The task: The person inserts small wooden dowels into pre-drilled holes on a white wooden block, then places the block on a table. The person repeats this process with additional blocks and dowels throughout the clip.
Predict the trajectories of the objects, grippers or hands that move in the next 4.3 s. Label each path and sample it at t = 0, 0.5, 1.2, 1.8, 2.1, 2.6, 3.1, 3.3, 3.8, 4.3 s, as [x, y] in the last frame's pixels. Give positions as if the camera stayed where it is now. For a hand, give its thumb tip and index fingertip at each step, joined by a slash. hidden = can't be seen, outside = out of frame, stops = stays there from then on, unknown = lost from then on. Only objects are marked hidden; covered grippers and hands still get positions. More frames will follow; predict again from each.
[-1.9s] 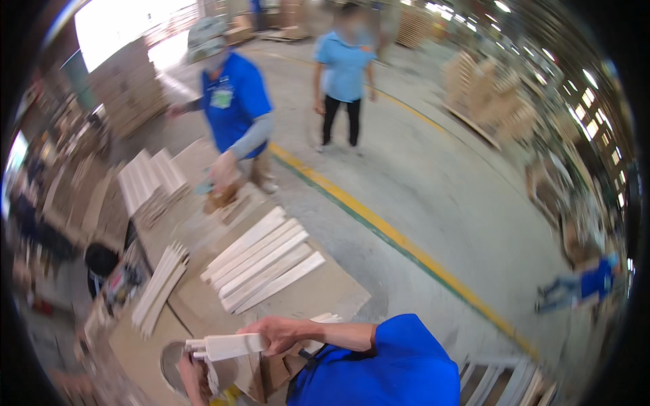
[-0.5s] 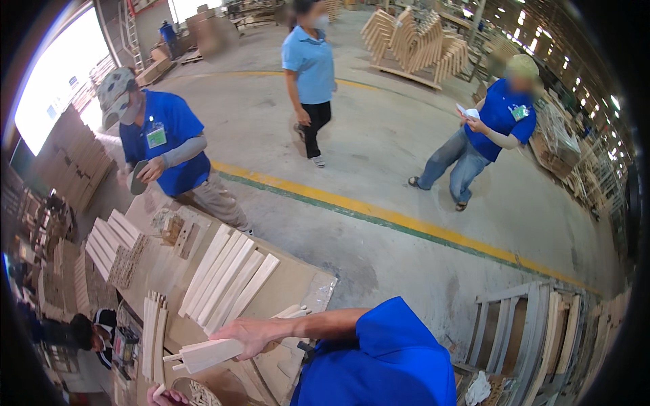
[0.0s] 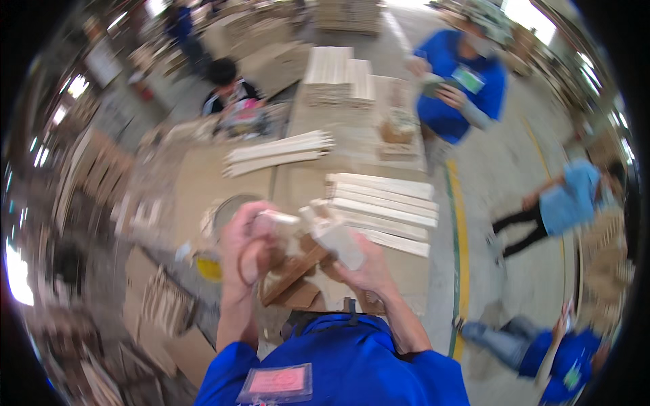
pair of pale wooden slats: [337, 239] [334, 242] [309, 235] [331, 241] [380, 244] [373, 241] [321, 189] [294, 174] [270, 186] [269, 181]
brown wooden club: [292, 274] [292, 274] [292, 274] [291, 281] [170, 200] [318, 219] [168, 227] [165, 266] [171, 288] [288, 286]
small wooden dowel: [283, 217] [297, 229] hidden hidden hidden hidden hidden hidden hidden hidden
left hand: [268, 213]/[270, 207] [294, 225]/[295, 221] [248, 233]/[252, 232] [288, 301]/[280, 289] [234, 263]/[228, 253] [257, 260]/[258, 243] [219, 269]/[213, 264] [203, 294]/[198, 292] [202, 316]/[196, 315] [277, 314]/[266, 311]
right hand: [336, 263]/[342, 230] [339, 264]/[339, 226] [323, 260]/[327, 222] [340, 264]/[342, 227] [368, 261]/[372, 236] [371, 259]/[368, 230] [309, 193]/[297, 173] [274, 178]/[268, 169] [251, 196]/[247, 179] [373, 239]/[373, 221]

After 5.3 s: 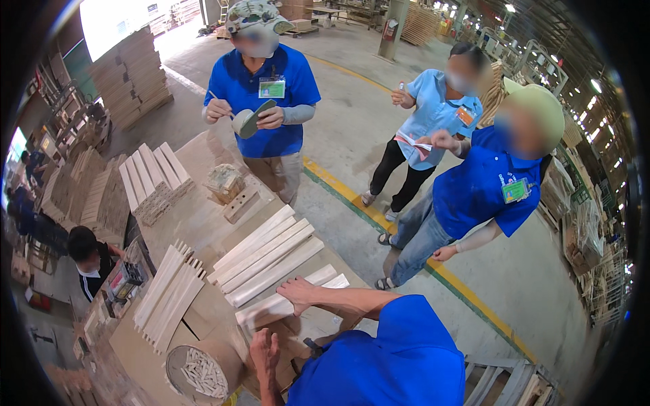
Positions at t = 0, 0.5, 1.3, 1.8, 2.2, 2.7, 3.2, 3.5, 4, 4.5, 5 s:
pair of pale wooden slats: [287, 300] [292, 299] [236, 292] [239, 320] [239, 357] [239, 381] [248, 382] [241, 385] [251, 382] outside outside
small wooden dowel: hidden hidden hidden hidden hidden hidden hidden [174, 380] outside outside outside
left hand: [276, 336]/[268, 330] [281, 339]/[275, 338] [279, 331]/[240, 319] [279, 354]/[238, 344] [197, 367]/[197, 365] [217, 372]/[214, 365] [198, 366]/[196, 364] [176, 382]/[172, 377] outside/[194, 405] outside [204, 381]/[202, 382]
right hand: [299, 314]/[285, 293] [294, 316]/[278, 298] [241, 343]/[230, 320] [234, 363]/[225, 338] [243, 393]/[225, 365] outside/[231, 379] [270, 402]/[243, 376] [263, 403]/[233, 380] [265, 404]/[236, 381] outside/[233, 397] outside/[215, 393]

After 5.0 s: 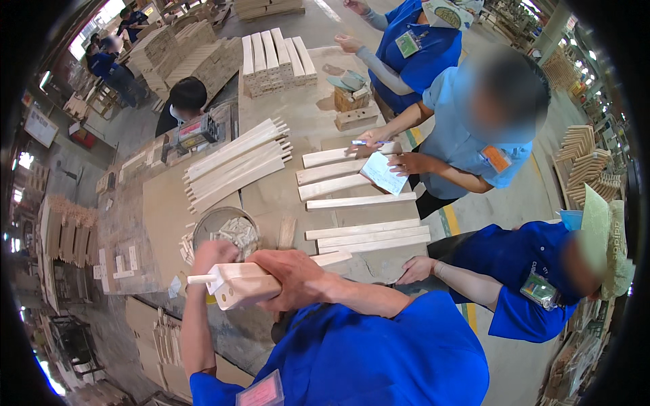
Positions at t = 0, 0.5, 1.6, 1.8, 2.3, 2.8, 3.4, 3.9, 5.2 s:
pair of pale wooden slats: [244, 284] [259, 285] [285, 264] [279, 265] [253, 268] [250, 276] [270, 260] [268, 257] [252, 247]
small wooden dowel: [200, 279] [215, 274] hidden hidden hidden hidden hidden hidden hidden
small wooden dowel: hidden hidden [245, 260] [241, 260] [213, 256] [199, 272] hidden hidden hidden
small wooden dowel: hidden hidden hidden hidden hidden hidden [220, 235] [225, 270] [212, 245]
left hand: [231, 253]/[227, 253] [243, 261]/[238, 259] [231, 256]/[237, 253] [227, 255]/[230, 253] [203, 260]/[213, 258] [232, 245]/[235, 247] [221, 245]/[221, 234] [230, 275]/[227, 269] [182, 244]/[190, 236]
right hand: [262, 298]/[250, 264] [271, 304]/[259, 267] [286, 287]/[278, 254] [282, 288]/[274, 253] [270, 286]/[262, 252] [264, 292]/[255, 255] [272, 290]/[266, 253] [272, 277]/[269, 241] [261, 264]/[264, 231]

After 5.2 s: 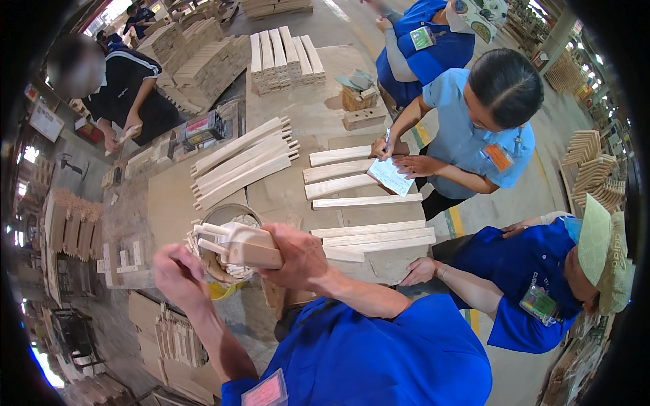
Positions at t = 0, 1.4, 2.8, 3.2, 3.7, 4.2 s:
pair of pale wooden slats: [252, 249] [258, 255] [249, 279] [248, 271] [250, 260] [243, 259]
left hand: [182, 246]/[190, 239] [189, 270]/[181, 264] [229, 290]/[215, 287] [167, 248]/[168, 238] [239, 243]/[242, 234] [235, 248]/[236, 241]
right hand: [261, 265]/[263, 232] [270, 278]/[264, 245] [268, 295]/[254, 264] [262, 292]/[255, 259] [260, 284]/[255, 248] [253, 283]/[247, 243]

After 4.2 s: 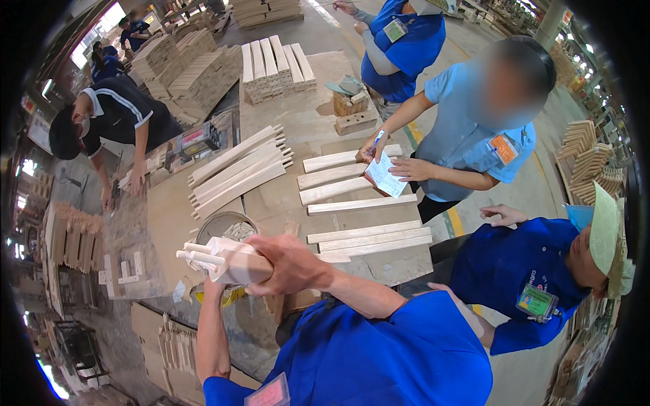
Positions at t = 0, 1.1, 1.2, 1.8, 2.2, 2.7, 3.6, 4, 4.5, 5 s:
brown wooden club: [280, 302] [280, 302] [280, 302] [280, 302] [280, 302] [280, 302] [280, 275] [232, 270] [215, 276] [289, 277]
pair of pale wooden slats: [241, 263] [267, 249] [267, 249] [266, 237] [264, 238] [263, 240] [289, 256] [334, 249] [294, 252] [378, 245]
small wooden dowel: hidden [186, 268] [193, 268] [233, 238] [221, 240] [216, 251] [266, 233] [321, 223] hidden hidden
left hand: [234, 254]/[235, 247] [178, 275]/[174, 265] [182, 274]/[178, 264] [224, 237]/[226, 238] [228, 247]/[229, 241] [223, 253]/[222, 249] [283, 296]/[271, 293] [254, 317]/[242, 301] [206, 338]/[190, 319] [297, 310]/[279, 301]
right hand: [251, 287]/[245, 247] [256, 272]/[257, 237] [256, 272]/[257, 237] [261, 260]/[263, 227] [260, 263]/[260, 225] [260, 263]/[258, 228] [276, 279]/[280, 244] [316, 268]/[316, 232] [289, 278]/[283, 244] [371, 253]/[376, 213]

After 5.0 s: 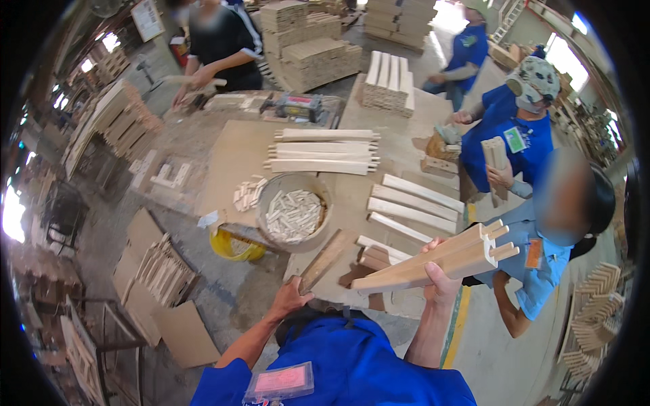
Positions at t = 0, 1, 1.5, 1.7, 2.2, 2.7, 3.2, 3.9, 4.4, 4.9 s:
pair of pale wooden slats: [432, 264] [375, 238] [367, 245] [384, 245] [348, 261] [333, 264] [359, 230] [326, 266] [319, 266] [365, 234]
small wooden dowel: hidden hidden hidden [317, 193] [317, 245] [308, 244] [341, 204] hidden hidden [350, 207]
small wooden dowel: hidden hidden hidden hidden hidden hidden hidden [302, 248] [295, 245] [362, 205]
left hand: [312, 294]/[300, 278] [373, 265]/[364, 198] [294, 214]/[295, 212] [309, 200]/[316, 195] [308, 250]/[318, 242] [300, 248]/[306, 243] [293, 204]/[298, 201] [301, 249]/[301, 242] [300, 244]/[301, 237] [301, 226]/[302, 223]
right hand: [426, 266]/[440, 239] [359, 262]/[365, 232] [364, 267]/[368, 238] [369, 269]/[374, 242] [347, 281]/[340, 255] [339, 280]/[333, 256] [353, 254]/[354, 229] [332, 285]/[326, 263] [329, 282]/[323, 256] [359, 256]/[360, 233]

